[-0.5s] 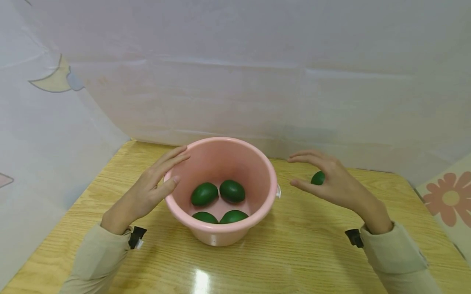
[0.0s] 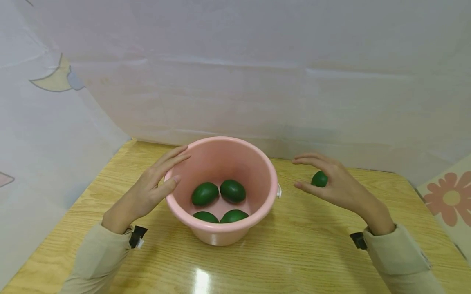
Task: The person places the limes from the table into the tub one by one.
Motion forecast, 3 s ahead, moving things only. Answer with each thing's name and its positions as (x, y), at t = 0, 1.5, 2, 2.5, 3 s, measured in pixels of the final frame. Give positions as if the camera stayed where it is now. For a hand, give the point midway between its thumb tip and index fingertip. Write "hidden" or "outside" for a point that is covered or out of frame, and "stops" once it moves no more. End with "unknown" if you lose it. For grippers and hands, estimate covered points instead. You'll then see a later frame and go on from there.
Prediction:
right hand: (300, 176) (313, 178) (316, 179) (319, 180) (320, 181)

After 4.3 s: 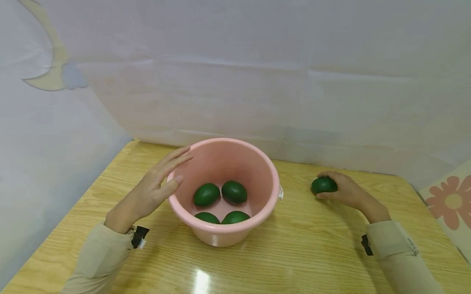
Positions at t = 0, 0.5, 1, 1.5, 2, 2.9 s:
dark green lime: hidden (325, 183) (326, 181) (324, 179) (322, 177) (316, 173)

